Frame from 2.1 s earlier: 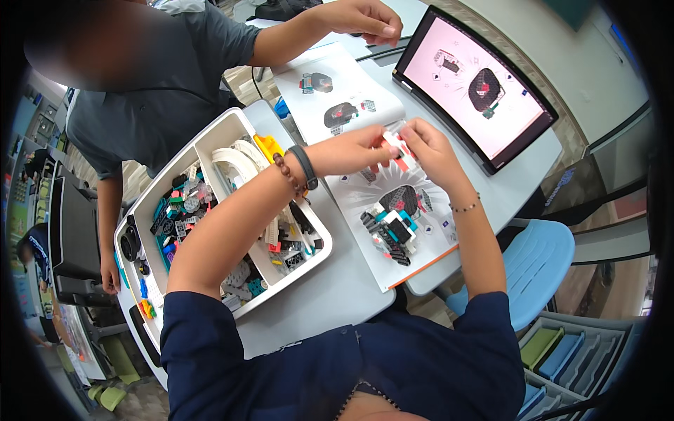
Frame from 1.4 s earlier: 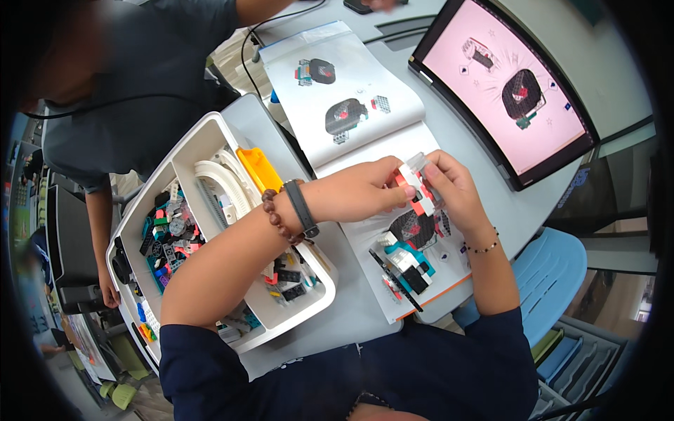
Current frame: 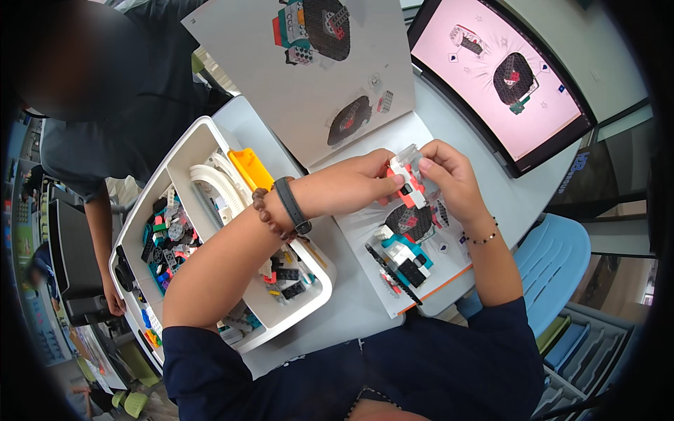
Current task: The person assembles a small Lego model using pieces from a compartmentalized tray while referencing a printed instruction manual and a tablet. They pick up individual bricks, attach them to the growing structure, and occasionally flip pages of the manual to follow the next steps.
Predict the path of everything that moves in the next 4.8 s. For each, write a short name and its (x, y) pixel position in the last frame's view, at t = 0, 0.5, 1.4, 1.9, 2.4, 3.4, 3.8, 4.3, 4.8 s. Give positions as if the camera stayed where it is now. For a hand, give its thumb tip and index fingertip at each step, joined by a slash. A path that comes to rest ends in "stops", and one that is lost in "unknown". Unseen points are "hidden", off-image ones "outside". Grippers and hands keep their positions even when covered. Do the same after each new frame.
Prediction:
gray, white and coral Lego assembly: (409, 177) (407, 178) (463, 163) (487, 156) (488, 156) (494, 167) (506, 149) (497, 165) (490, 164)
left hand: (406, 179)/(403, 180) (405, 181)/(403, 180) (326, 297)/(350, 264) (338, 307)/(359, 281) (341, 308)/(356, 281) (342, 309)/(366, 276) (340, 308)/(374, 268) (343, 307)/(375, 265) (340, 305)/(369, 265)
right hand: (420, 162)/(417, 165) (418, 164)/(416, 166) (491, 150)/(476, 152) (495, 156)/(487, 169) (499, 155)/(486, 170) (509, 150)/(494, 154) (482, 180)/(468, 184) (513, 150)/(497, 147) (506, 148)/(497, 156)

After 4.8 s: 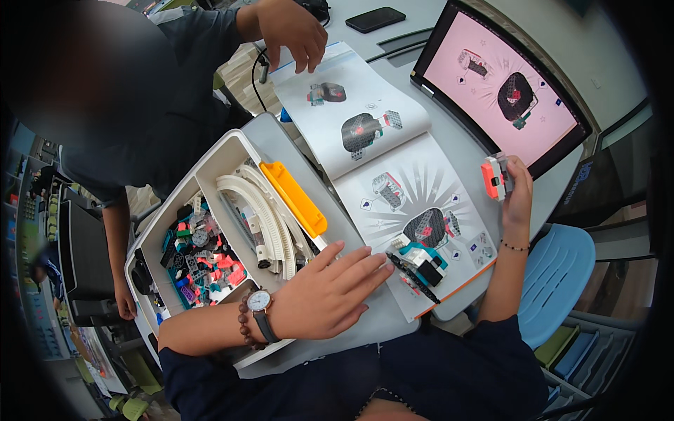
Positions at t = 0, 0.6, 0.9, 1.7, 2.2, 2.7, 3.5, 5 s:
gray, white and coral Lego assembly: (496, 177) (493, 175) (490, 174) (457, 183) (456, 182) (456, 178) (463, 179) (473, 163)
left hand: (361, 308)/(389, 269) (359, 306)/(388, 268) (354, 305)/(385, 265) (357, 304)/(386, 267) (361, 298)/(383, 266) (367, 162)/(364, 145) (382, 170)/(370, 122) (381, 182)/(373, 131)
right hand: (510, 161)/(502, 169) (505, 159)/(498, 167) (501, 157)/(496, 165) (455, 180)/(469, 178) (452, 178)/(466, 178) (450, 173)/(459, 168) (459, 168)/(465, 166) (473, 155)/(480, 155)

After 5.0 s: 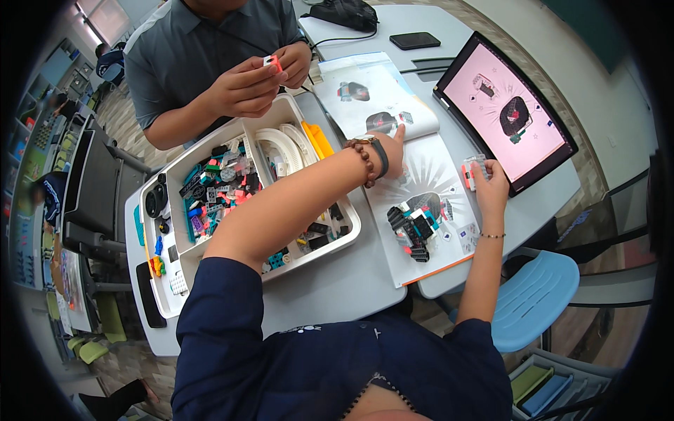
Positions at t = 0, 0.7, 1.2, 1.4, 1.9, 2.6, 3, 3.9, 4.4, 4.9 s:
gray, white and coral Lego assembly: (474, 172) (470, 168) (475, 163) (478, 162) (478, 164) (479, 164) (479, 164) (478, 164) (479, 166) (493, 163)
left hand: (393, 168)/(395, 127) (373, 179)/(371, 133) (308, 347)/(329, 332) (307, 339)/(329, 327) stops
right hand: (474, 163)/(481, 166) (470, 159)/(477, 160) (472, 158)/(483, 158) (474, 160)/(485, 158) (473, 161)/(485, 157) (473, 162)/(486, 159) (474, 162)/(486, 159) (473, 162)/(486, 159) (474, 162)/(485, 161) (502, 155)/(495, 156)

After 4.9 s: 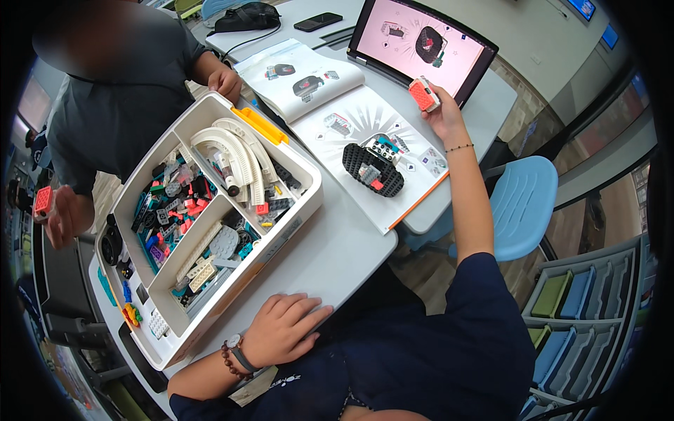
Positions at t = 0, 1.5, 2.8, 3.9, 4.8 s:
gray, white and coral Lego assembly: (424, 95) (362, 77) (370, 86) stops
right hand: (430, 84)/(424, 87) (359, 68)/(365, 73) (371, 82)/(374, 77) stops

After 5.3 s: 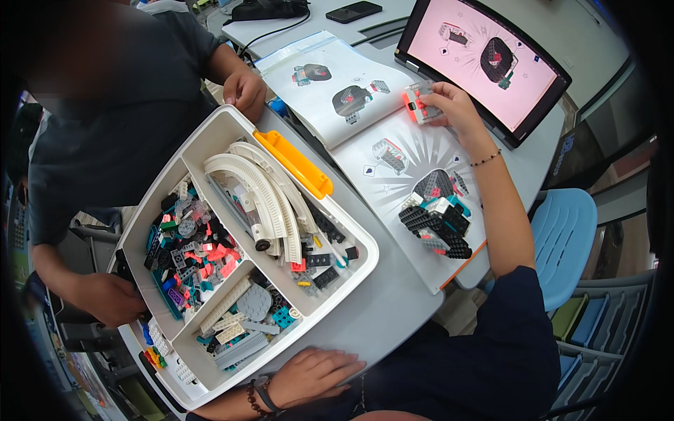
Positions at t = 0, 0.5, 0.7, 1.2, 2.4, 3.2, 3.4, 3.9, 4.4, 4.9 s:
gray, white and coral Lego assembly: (421, 102) (422, 104) (420, 103) (424, 103) (432, 87) (432, 86) (437, 87) (439, 85) (450, 90) (444, 92)
white and coral Lego sensor block: (159, 338) (159, 338) (159, 338) (159, 338) (159, 338) (159, 338) (159, 338) (166, 329) (140, 345) (133, 356)
left hand: (346, 386)/(362, 362) (345, 386)/(362, 362) (345, 386)/(362, 363) (346, 385)/(363, 364) (361, 378)/(366, 360) (350, 395)/(347, 381) (222, 388)/(206, 374) (179, 344)/(154, 318) (154, 360)/(130, 331) (146, 381)/(122, 335)
right hand: (424, 95)/(424, 92) (424, 95)/(424, 91) (424, 95)/(423, 91) (426, 95)/(424, 93) (440, 80)/(431, 79) (441, 77)/(434, 77) (445, 76)/(438, 77) (445, 75)/(440, 76) (453, 78)/(452, 81) (448, 82)/(446, 84)

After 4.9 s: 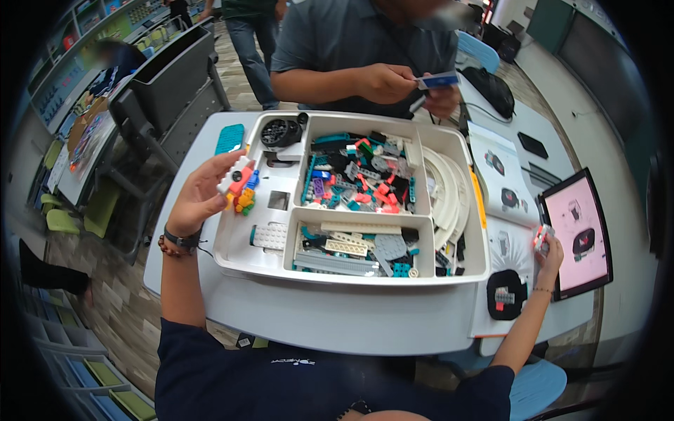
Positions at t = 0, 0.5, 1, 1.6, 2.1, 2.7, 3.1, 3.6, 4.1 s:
white and coral Lego sensor block: (237, 177) (215, 191) (212, 186) (217, 187) (222, 189) (228, 194) (244, 176) (230, 125) (229, 134)
left hand: (228, 203)/(240, 155) (207, 213)/(223, 163) (204, 205)/(217, 158) unknown

